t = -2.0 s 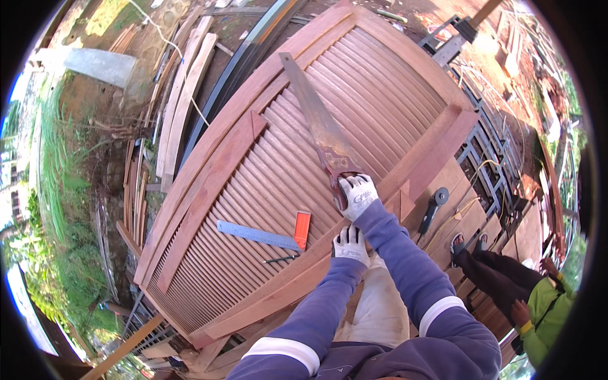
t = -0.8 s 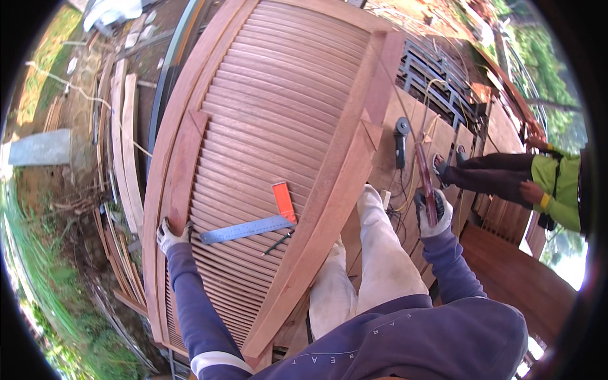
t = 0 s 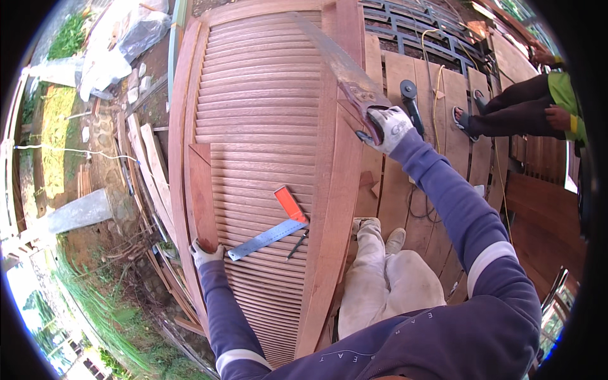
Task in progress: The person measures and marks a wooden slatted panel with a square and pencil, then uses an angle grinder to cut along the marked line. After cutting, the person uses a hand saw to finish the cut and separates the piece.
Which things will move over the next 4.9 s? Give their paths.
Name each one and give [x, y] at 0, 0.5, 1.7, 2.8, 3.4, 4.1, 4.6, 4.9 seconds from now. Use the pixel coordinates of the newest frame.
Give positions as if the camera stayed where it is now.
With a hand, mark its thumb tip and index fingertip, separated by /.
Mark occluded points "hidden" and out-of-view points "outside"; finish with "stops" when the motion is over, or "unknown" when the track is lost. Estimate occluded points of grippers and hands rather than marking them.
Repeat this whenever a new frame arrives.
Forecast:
hand saw with dark red handle: [349, 76] [352, 43] [415, 206] [399, 180] [417, 161] [417, 172] [471, 114] [402, 165]
reddish plank with mitred end: [204, 223] [289, 227] [337, 192] [349, 145] [346, 142] [352, 143] stops
left hand: [220, 245]/[196, 237] [302, 260]/[269, 233] [342, 197]/[303, 187] [356, 157]/[320, 146] [358, 155]/[322, 147] stops
right hand: [367, 134]/[371, 113] [379, 104]/[384, 81] [420, 236]/[422, 227] [423, 248]/[425, 241] [448, 220]/[448, 208] [449, 224]/[449, 211] [489, 196]/[494, 180] [428, 230]/[430, 220]

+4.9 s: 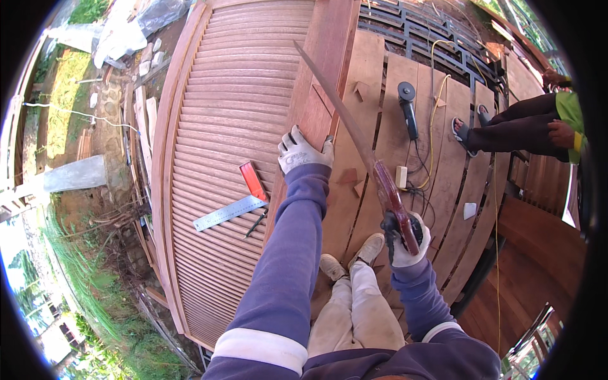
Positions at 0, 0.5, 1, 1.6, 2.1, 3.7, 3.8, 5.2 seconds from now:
hand saw with dark red handle: [366, 152] [362, 174] [350, 141] [355, 166] [357, 164] [350, 147] [341, 136] [317, 85]
right hand: [388, 227]/[393, 217] [382, 236]/[383, 232] [374, 216]/[376, 214] [377, 226]/[379, 221] [381, 231]/[382, 232] [374, 215]/[377, 216] [369, 203]/[373, 204] [384, 187]/[384, 171]

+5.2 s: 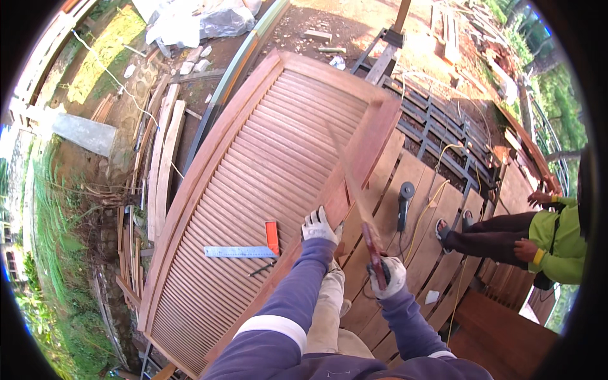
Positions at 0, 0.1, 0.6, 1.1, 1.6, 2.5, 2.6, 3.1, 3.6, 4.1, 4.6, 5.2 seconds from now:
hand saw with dark red handle: [359, 204] [331, 177] [283, 159] [277, 156] stops
reddish plank with mitred end: [331, 207] [299, 254] [290, 273] [296, 275] [268, 301] [337, 349] [342, 358] outside outside [205, 379] [184, 354] [183, 354]
long reddish wooden plank: hidden hidden [283, 292] [266, 316] [247, 328] [199, 354] stops
dark pencil: [261, 270] [261, 270] [261, 270] [261, 270] [261, 270] hidden hidden hidden [334, 260] [179, 352] [185, 355] [187, 354]
left hand: [340, 225]/[320, 207] [342, 228]/[324, 208] [338, 241]/[318, 218] [303, 292]/[279, 275] [297, 286]/[279, 269] [357, 357]/[330, 358] [360, 360]/[336, 366] outside outside outside [197, 361]/[192, 364] [192, 359]/[186, 360]
right hand: [372, 271]/[375, 262] [356, 252]/[359, 240] [327, 200]/[318, 189] [325, 245]/[302, 232] [334, 242]/[303, 230] [264, 245]/[265, 241] [263, 247]/[261, 242] [234, 235]/[236, 231] [340, 252]/[344, 245] [187, 348]/[186, 337] [193, 350]/[190, 343] [198, 350]/[191, 345]

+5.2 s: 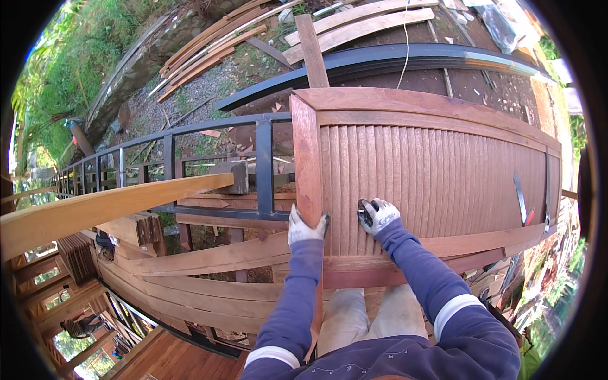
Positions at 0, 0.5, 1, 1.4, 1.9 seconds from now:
dark pencil: [363, 211] [362, 212] [362, 212] [361, 215] [359, 170]
left hand: [325, 216]/[292, 205] [324, 200]/[289, 189] stops
right hand: [363, 215]/[363, 201] [362, 218]/[363, 203] [363, 218]/[363, 204] [362, 220]/[363, 205] [354, 169]/[354, 159]

